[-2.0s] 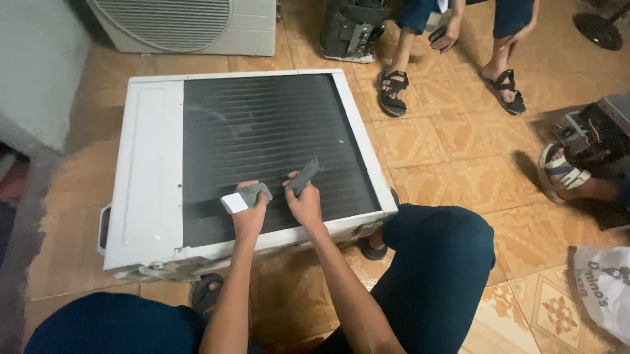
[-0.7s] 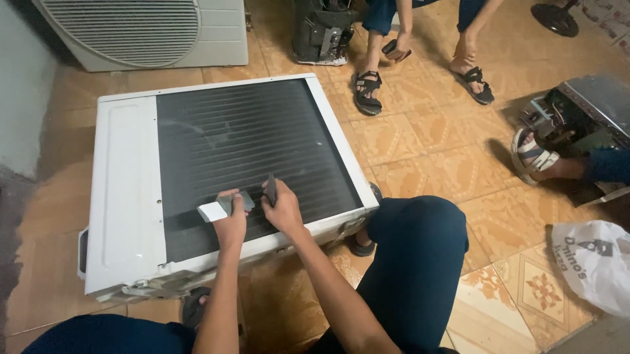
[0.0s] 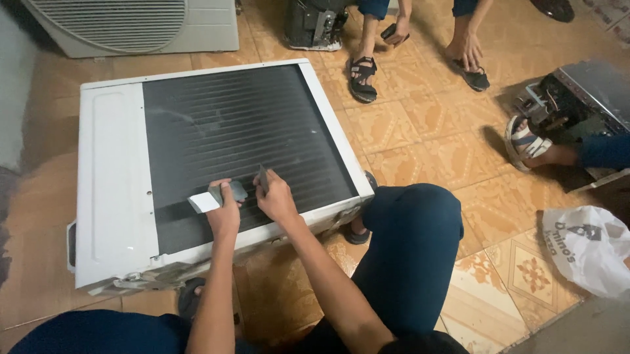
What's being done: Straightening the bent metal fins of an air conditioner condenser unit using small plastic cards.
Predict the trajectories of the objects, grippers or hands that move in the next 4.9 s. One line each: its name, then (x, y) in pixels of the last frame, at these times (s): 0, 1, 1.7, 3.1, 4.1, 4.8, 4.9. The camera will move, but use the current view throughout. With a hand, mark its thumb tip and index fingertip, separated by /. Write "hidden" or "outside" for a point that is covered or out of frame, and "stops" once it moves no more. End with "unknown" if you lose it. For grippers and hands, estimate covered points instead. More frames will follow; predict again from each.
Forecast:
dark grey bent plastic card: (263, 180) (271, 184) (286, 173) (275, 182) (274, 188) stops
right hand: (259, 187)/(255, 185) (263, 197)/(259, 193) (271, 176)/(269, 172) (252, 193)/(262, 186) (253, 200)/(265, 193) (253, 200)/(262, 189) (253, 201)/(261, 189)

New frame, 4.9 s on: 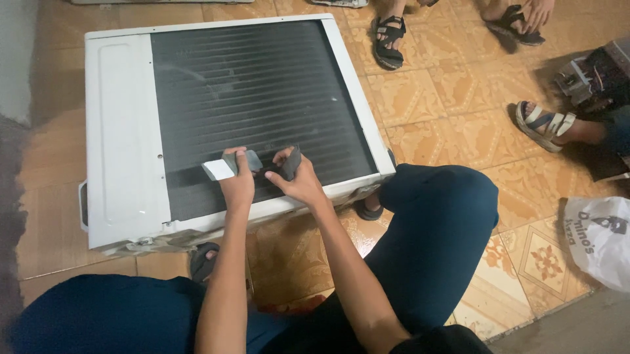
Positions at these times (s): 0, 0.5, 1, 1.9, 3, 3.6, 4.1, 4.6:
white and grey bent plastic card: (230, 165) (230, 165) (229, 166) (233, 167) (216, 133) (196, 123) (230, 143) (227, 140)
dark grey bent plastic card: (291, 163) (290, 164) (300, 162) (300, 154) (286, 123) (335, 68) (326, 91) (324, 92)
left hand: (238, 151)/(243, 150) (239, 151)/(244, 150) (238, 150)/(244, 148) (219, 153)/(248, 148) (229, 125)/(231, 124) (209, 118)/(219, 120) (242, 131)/(250, 129) (245, 141)/(244, 128)
right hand: (266, 176)/(275, 164) (266, 174)/(272, 162) (285, 154)/(287, 141) (285, 149)/(286, 151) (269, 122)/(267, 121) (327, 74)/(322, 74) (317, 94)/(316, 88) (321, 99)/(318, 89)

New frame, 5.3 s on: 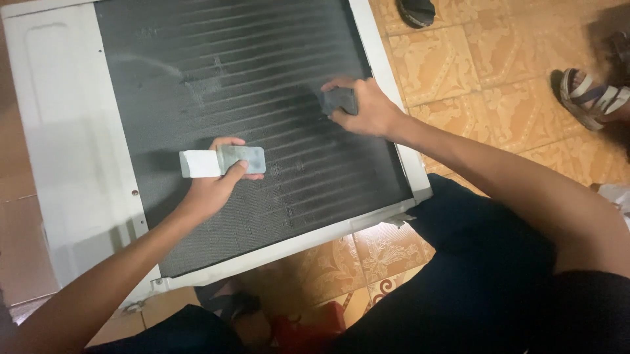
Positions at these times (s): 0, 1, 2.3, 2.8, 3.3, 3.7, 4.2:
white and grey bent plastic card: (222, 162) (222, 160) (148, 59) (155, 55) (177, 40) (176, 39) (170, 64)
dark grey bent plastic card: (339, 101) (368, 111) hidden hidden hidden hidden (371, 127)
left hand: (243, 165)/(242, 143) (239, 155)/(242, 138) (156, 52)/(161, 40) (167, 58)/(165, 41) (181, 60)/(175, 45) (186, 60)/(178, 61) (182, 93)/(181, 91)
right hand: (335, 115)/(326, 91) (359, 129)/(356, 120) (389, 135)/(398, 135) stops

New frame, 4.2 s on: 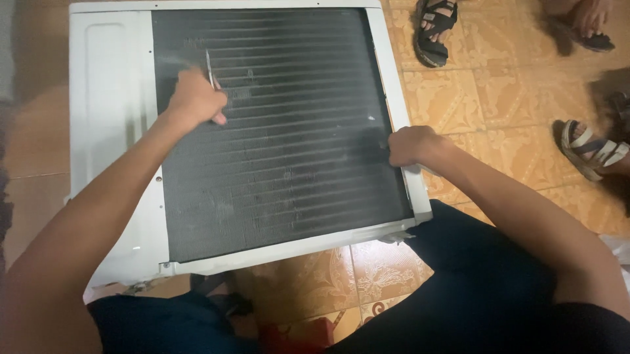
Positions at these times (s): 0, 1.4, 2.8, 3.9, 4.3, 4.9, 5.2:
white and grey bent plastic card: (210, 72) (210, 145) (267, 158) (288, 153) (287, 156) (261, 154) (242, 133)
dark grey bent plastic card: (385, 147) (386, 142) (361, 160) stops
left hand: (216, 98)/(215, 96) (226, 167)/(219, 152) (280, 157)/(283, 147) (301, 169)/(288, 156) (294, 172)/(285, 162) (281, 163)/(278, 148) (267, 140)/(258, 121)
right hand: (401, 158)/(407, 158) (405, 156)/(405, 158) (371, 165)/(386, 158) (375, 172)/(378, 151) (375, 171)/(377, 151) (369, 166)/(382, 157) (373, 173)/(377, 152)

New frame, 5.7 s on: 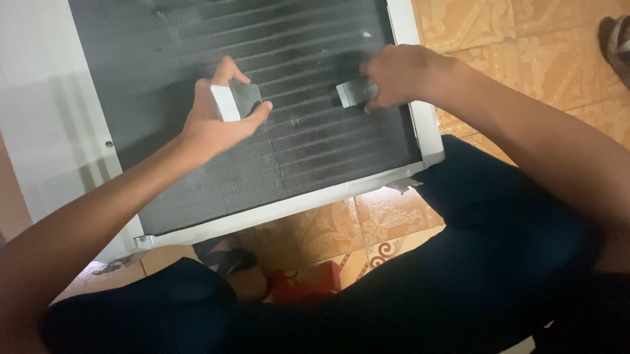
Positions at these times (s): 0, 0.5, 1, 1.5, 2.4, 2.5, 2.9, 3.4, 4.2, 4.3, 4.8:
white and grey bent plastic card: (235, 100) (235, 100) (236, 97) (241, 100) (253, 100) (258, 100) (262, 108) (286, 130) (258, 145) (257, 140) (255, 154)
dark grey bent plastic card: (355, 92) (357, 90) (357, 91) (357, 91) (356, 92) (356, 92) (356, 90) (356, 90) (355, 86) (355, 84) (352, 79)
left hand: (266, 106)/(242, 80) (273, 103)/(242, 80) (275, 107)/(243, 76) (279, 110)/(246, 80) (287, 122)/(253, 84) (289, 121)/(253, 92) (289, 127)/(261, 105) (292, 149)/(283, 131) (261, 158)/(281, 150) (267, 155)/(283, 146) (247, 160)/(275, 163)

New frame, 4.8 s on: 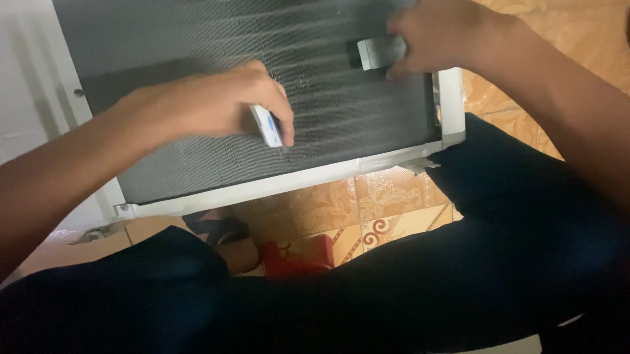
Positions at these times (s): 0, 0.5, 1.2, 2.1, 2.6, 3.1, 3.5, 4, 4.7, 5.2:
white and grey bent plastic card: (268, 126) (292, 150) (295, 144) (314, 172) (310, 148) (291, 116) (268, 75) (184, 9) (204, 27) (205, 25)
dark grey bent plastic card: (380, 51) (384, 45) (385, 47) (388, 48) (388, 50) (386, 52) (383, 57) outside (382, 5) (388, 2)
left hand: (258, 132)/(288, 138) (268, 140)/(297, 145) (277, 136)/(298, 140) (285, 137)/(306, 152) (286, 138)/(296, 145) (275, 114)/(294, 123) (264, 78)/(279, 85) (208, 7)/(223, 15) stops
right hand: (401, 74)/(404, 39) (401, 68)/(401, 33) (402, 66)/(402, 33) (407, 67)/(409, 37) (409, 71)/(410, 37) (406, 72)/(411, 38) (401, 76)/(412, 44) (379, 20)/(394, 2) (373, 28)/(356, 1) (360, 36)/(361, 1)

